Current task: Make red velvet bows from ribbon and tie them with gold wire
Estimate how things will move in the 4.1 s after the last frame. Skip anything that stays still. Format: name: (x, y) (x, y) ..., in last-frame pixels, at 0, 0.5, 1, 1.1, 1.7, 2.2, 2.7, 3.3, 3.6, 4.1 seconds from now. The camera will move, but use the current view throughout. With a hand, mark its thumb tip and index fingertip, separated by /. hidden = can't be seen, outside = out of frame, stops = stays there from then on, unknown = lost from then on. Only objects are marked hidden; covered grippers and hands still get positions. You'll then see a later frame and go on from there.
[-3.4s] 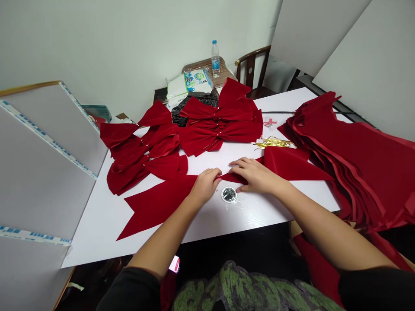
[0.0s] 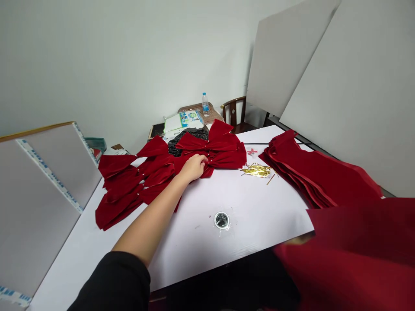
red velvet ribbon strip with notched ends: hidden hidden (341, 195) (291, 180) (225, 170) stops
red velvet bow loop: (207, 143) (207, 140) (211, 133) (217, 144) (225, 161) (224, 166) stops
left hand: (205, 164)/(209, 164) (206, 148)/(208, 143) (212, 135)/(210, 135) (219, 145)/(215, 144) (228, 167)/(224, 162) (225, 169)/(224, 166) (222, 171)/(221, 166) (223, 170)/(224, 167) (220, 171)/(221, 167) (220, 169)/(220, 164)

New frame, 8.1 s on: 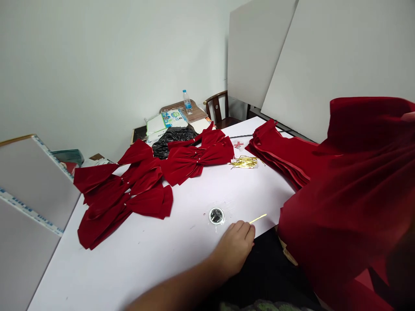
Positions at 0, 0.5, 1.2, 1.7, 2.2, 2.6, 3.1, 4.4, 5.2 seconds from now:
red velvet ribbon strip with notched ends: hidden hidden (275, 146) (208, 138) (201, 137) (200, 139) (195, 146) (188, 154) (190, 151)
red velvet bow loop: hidden hidden (267, 138) (202, 134) (196, 134) (195, 137) (191, 144) (188, 148) (187, 144)
gold wire twist tie: (257, 219) (249, 240) (204, 190) (191, 153) (187, 154) (185, 155) (191, 151) (196, 149) (194, 147)
left hand: (255, 245)/(257, 232) (241, 258)/(245, 248) (203, 184)/(208, 190) (181, 161)/(187, 159) (179, 161)/(184, 164) (176, 162)/(180, 166) (181, 160)/(185, 163) (185, 154)/(185, 152) (185, 154)/(186, 153)

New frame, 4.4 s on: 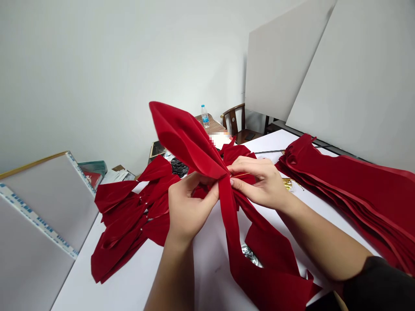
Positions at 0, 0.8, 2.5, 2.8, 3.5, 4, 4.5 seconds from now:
red velvet ribbon strip with notched ends: (225, 181) (228, 178) (220, 188) (223, 184) (232, 175) stops
red velvet bow loop: (225, 174) (224, 169) (220, 181) (223, 176) (227, 171) stops
gold wire twist tie: (236, 175) (234, 173) hidden hidden (221, 176) (221, 171) (224, 175)
right hand: (227, 181)/(222, 175) (226, 179)/(224, 175) (224, 185)/(215, 177) (224, 180)/(215, 173) (224, 173)/(220, 170) (221, 178)/(220, 173) (220, 176)/(220, 174)

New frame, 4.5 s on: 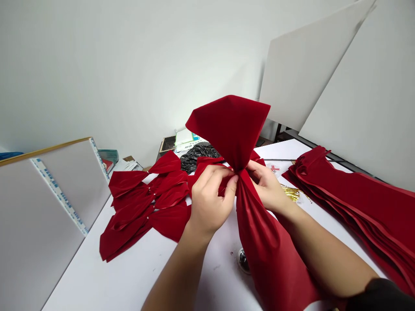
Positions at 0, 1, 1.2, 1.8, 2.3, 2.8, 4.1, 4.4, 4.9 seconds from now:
gold wire twist tie: (236, 175) (232, 175) (232, 174) (229, 180) (232, 178) (232, 178) (231, 183) stops
left hand: (233, 176)/(236, 177) (228, 178)/(235, 179) (227, 177)/(233, 180) (220, 174)/(225, 178) (230, 180)/(230, 179) (229, 179)/(230, 182) (225, 177)/(230, 184) (221, 179)/(234, 179) (226, 180)/(233, 182)
right hand: (232, 175)/(231, 174) (229, 179)/(237, 180) (229, 181)/(238, 180) (230, 185)/(232, 183) (230, 182)/(233, 183) (229, 183)/(238, 182) (230, 187)/(231, 186) (235, 182)/(233, 187) (236, 182)/(227, 189)

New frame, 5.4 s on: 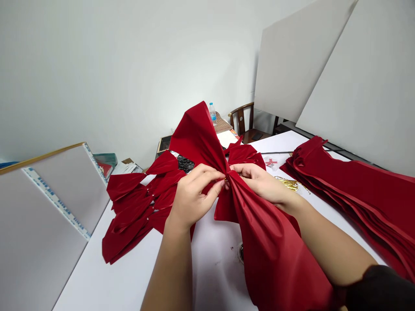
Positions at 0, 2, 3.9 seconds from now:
red velvet ribbon strip with notched ends: (233, 176) (242, 176) (235, 180)
red velvet bow loop: (227, 172) (234, 167) (231, 170)
left hand: (221, 180)/(226, 179) (223, 165)/(223, 165) (229, 169)/(226, 182)
right hand: (224, 184)/(223, 184) (235, 167)/(233, 165) (231, 173)/(229, 174)

